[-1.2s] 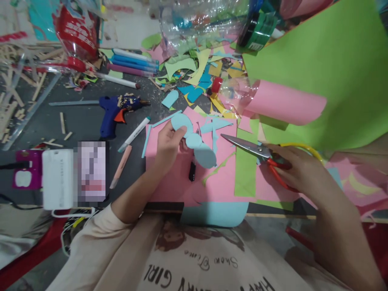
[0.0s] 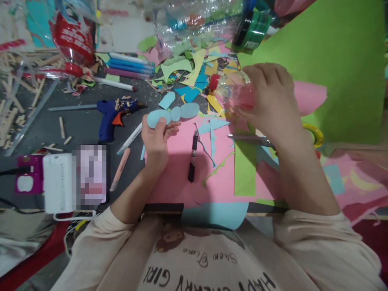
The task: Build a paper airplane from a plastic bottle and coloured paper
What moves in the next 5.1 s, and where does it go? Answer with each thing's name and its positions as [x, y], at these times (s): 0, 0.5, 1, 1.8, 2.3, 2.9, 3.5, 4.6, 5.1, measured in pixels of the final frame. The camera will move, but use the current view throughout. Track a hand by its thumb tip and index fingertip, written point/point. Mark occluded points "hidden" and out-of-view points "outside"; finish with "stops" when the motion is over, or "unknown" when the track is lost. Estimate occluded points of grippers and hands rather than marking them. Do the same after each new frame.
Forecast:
light blue paper propeller cutout: [175, 115] [200, 119] [216, 124] [209, 129] [211, 127] [210, 127] stops
blue hot glue gun: [115, 112] [115, 112] [115, 112] [116, 109] [157, 104] [169, 115] [165, 114] [161, 114] [171, 116]
left hand: [167, 113]/[158, 119] [193, 124]/[193, 132] [198, 129]/[194, 144] [128, 122]/[104, 115] [166, 130]/[144, 105] [166, 132]/[153, 120] [172, 131]/[152, 117] [159, 131]/[147, 117] [166, 132]/[155, 115]
right hand: [231, 104]/[239, 75] [210, 136]/[202, 114] [203, 137]/[208, 120] [202, 145]/[200, 118] [203, 144]/[204, 108] [202, 144]/[205, 108] [202, 143]/[205, 107] [202, 144]/[204, 107] [200, 146]/[201, 109]

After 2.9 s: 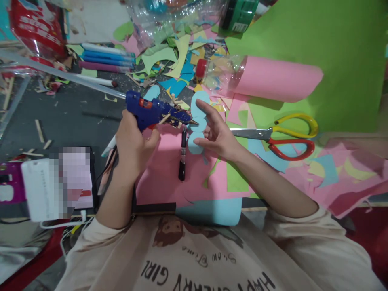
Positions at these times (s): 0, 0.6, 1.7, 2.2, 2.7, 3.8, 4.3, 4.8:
blue hot glue gun: [154, 112] [150, 111] [145, 111] [156, 113] [155, 118] [94, 105] [93, 108] [93, 108]
left hand: [153, 130]/[137, 118] [160, 129]/[136, 115] [145, 130]/[130, 116] [153, 130]/[139, 112] [149, 132]/[140, 121] [106, 119]/[92, 110] [188, 130]/[188, 102] [194, 139]/[192, 109]

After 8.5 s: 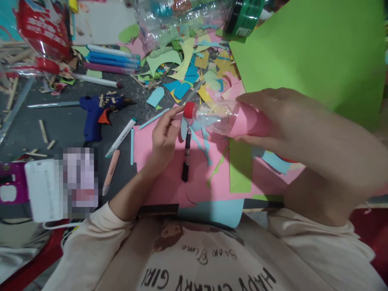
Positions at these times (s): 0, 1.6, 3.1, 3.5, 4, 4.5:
light blue paper propeller cutout: [186, 112] [180, 101] [169, 117] [168, 127] [167, 141] [166, 146]
plastic bottle wrapped in pink paper: hidden [235, 113] [224, 122] [224, 123] [219, 131] [215, 139]
left hand: [178, 121]/[185, 108] [170, 127]/[175, 101] [155, 129]/[164, 93] unknown

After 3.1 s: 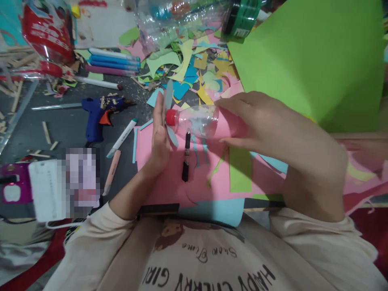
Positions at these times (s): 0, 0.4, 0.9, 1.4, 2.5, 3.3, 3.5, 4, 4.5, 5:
light blue paper propeller cutout: [168, 117] [167, 127] [166, 141] [166, 146] [165, 141] [168, 132] [172, 128] [184, 145] [206, 186] [205, 190]
plastic bottle wrapped in pink paper: [223, 121] [223, 122] [218, 131] [214, 138] [215, 134] [219, 123] [223, 113] [215, 73] [185, 136] [183, 139]

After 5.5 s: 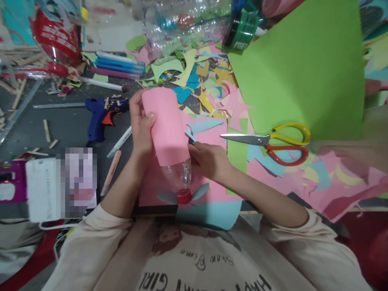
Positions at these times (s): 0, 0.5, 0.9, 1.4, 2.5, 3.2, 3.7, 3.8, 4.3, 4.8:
light blue paper propeller cutout: [183, 196] [187, 193] [202, 197] [203, 183] stops
plastic bottle wrapped in pink paper: [170, 141] [177, 144] [198, 149] [199, 132] stops
blue hot glue gun: [104, 112] [104, 112] [104, 112] [104, 112] [104, 112] [104, 110] [100, 85] [117, 79] [158, 79] [158, 78]
black pen: [192, 141] [222, 126] [234, 113] stops
small light blue paper fin: [158, 101] [158, 101] [158, 101] [159, 98] [226, 136] [214, 157] stops
left hand: [155, 115]/[152, 96] [165, 122]/[158, 95] [193, 141]/[183, 101] [170, 120]/[169, 105] [204, 165]/[217, 154] [114, 126]/[90, 115] [123, 112]/[97, 95] [141, 111]/[115, 89] [162, 107]/[150, 88] [160, 108]/[150, 90]
right hand: [189, 159]/[185, 155] [213, 127]/[212, 119] [194, 153]/[201, 117] [209, 149]/[203, 117] [224, 141]/[217, 147] [210, 160]/[205, 160] [207, 160]/[202, 157] stops

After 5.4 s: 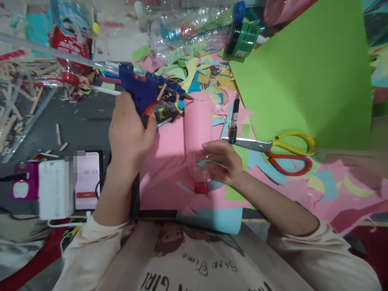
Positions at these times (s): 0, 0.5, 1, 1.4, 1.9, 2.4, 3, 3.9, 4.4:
blue hot glue gun: [146, 89] [163, 90] [155, 90] [148, 92] [150, 94] [160, 94] [150, 96] [109, 115] [109, 120]
small light blue paper fin: [212, 163] [211, 163] [211, 163] [211, 163] [211, 163] [211, 163] [211, 163] [211, 163] [231, 135]
left hand: [152, 117]/[140, 98] [165, 117]/[155, 100] [157, 120]/[148, 102] [153, 118]/[143, 103] [160, 119]/[144, 101] [160, 120]/[153, 100] [151, 122]/[145, 108] [120, 121]/[98, 103] [195, 132]/[202, 124]
right hand: [206, 166]/[201, 164] [206, 167]/[201, 164] [206, 166]/[200, 164] [206, 166]/[199, 163] [205, 166]/[199, 162] [205, 167]/[199, 165] [207, 166]/[201, 165] [205, 165]/[200, 161] [223, 138]/[213, 143]

